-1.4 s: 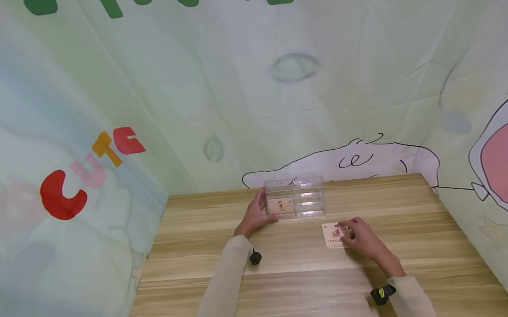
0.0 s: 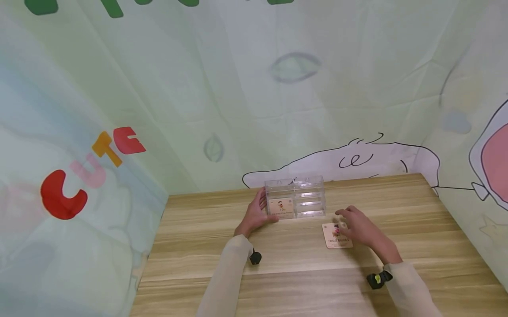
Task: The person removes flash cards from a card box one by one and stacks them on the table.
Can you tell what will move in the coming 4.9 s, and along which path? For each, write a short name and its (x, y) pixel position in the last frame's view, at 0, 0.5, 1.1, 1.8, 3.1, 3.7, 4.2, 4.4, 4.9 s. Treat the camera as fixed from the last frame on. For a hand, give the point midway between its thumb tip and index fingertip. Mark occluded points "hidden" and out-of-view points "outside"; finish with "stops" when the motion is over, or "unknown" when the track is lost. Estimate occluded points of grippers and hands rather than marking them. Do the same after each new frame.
right hand: (325, 221) (311, 209) (291, 207) (283, 207) (281, 207) stops

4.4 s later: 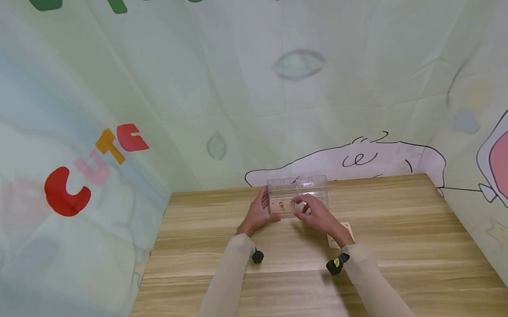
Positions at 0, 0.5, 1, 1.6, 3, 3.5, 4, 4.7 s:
peach flash card with red-haired figure: (283, 205) (282, 205) (282, 205) (282, 201) (319, 200) (332, 211) (339, 226) (340, 234)
right hand: (283, 207) (281, 207) (278, 208) (279, 204) (312, 195) (325, 206) (332, 218) (333, 227)

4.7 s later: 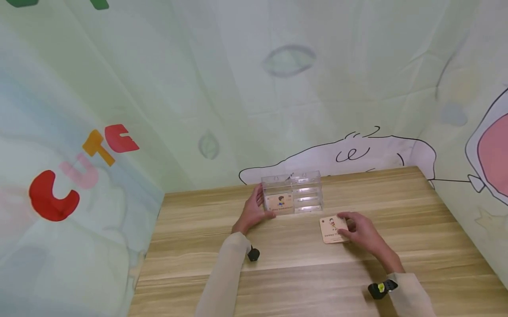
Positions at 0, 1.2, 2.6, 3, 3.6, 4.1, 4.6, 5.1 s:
right hand: (327, 222) (327, 224) (325, 220) (314, 211) (298, 203) (286, 204) (281, 203) (278, 204)

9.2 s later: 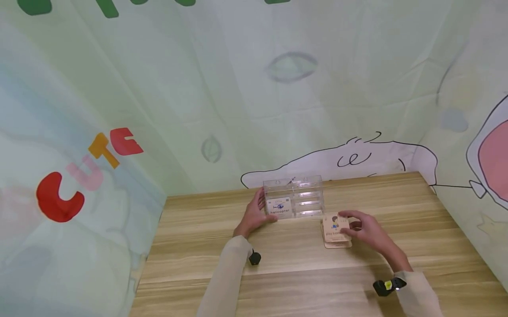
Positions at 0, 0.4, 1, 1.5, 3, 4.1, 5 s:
right hand: (329, 221) (329, 225) (327, 229) (326, 230) (326, 230) (302, 209) (281, 205)

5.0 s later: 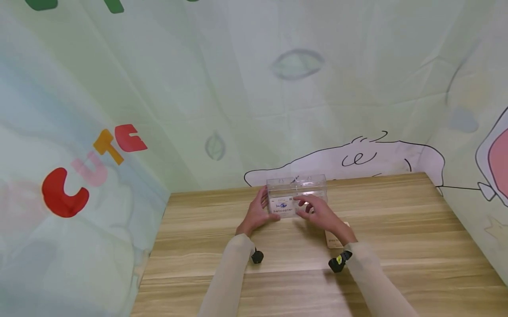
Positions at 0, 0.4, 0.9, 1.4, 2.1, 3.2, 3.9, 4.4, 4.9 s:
white flash card with helicopter: (283, 206) (282, 205) (282, 206) (281, 206) (282, 206) (282, 204) (294, 202) (306, 201) (319, 204)
right hand: (284, 205) (284, 204) (284, 205) (282, 204) (282, 206) (279, 206) (287, 200) (299, 197) (311, 200)

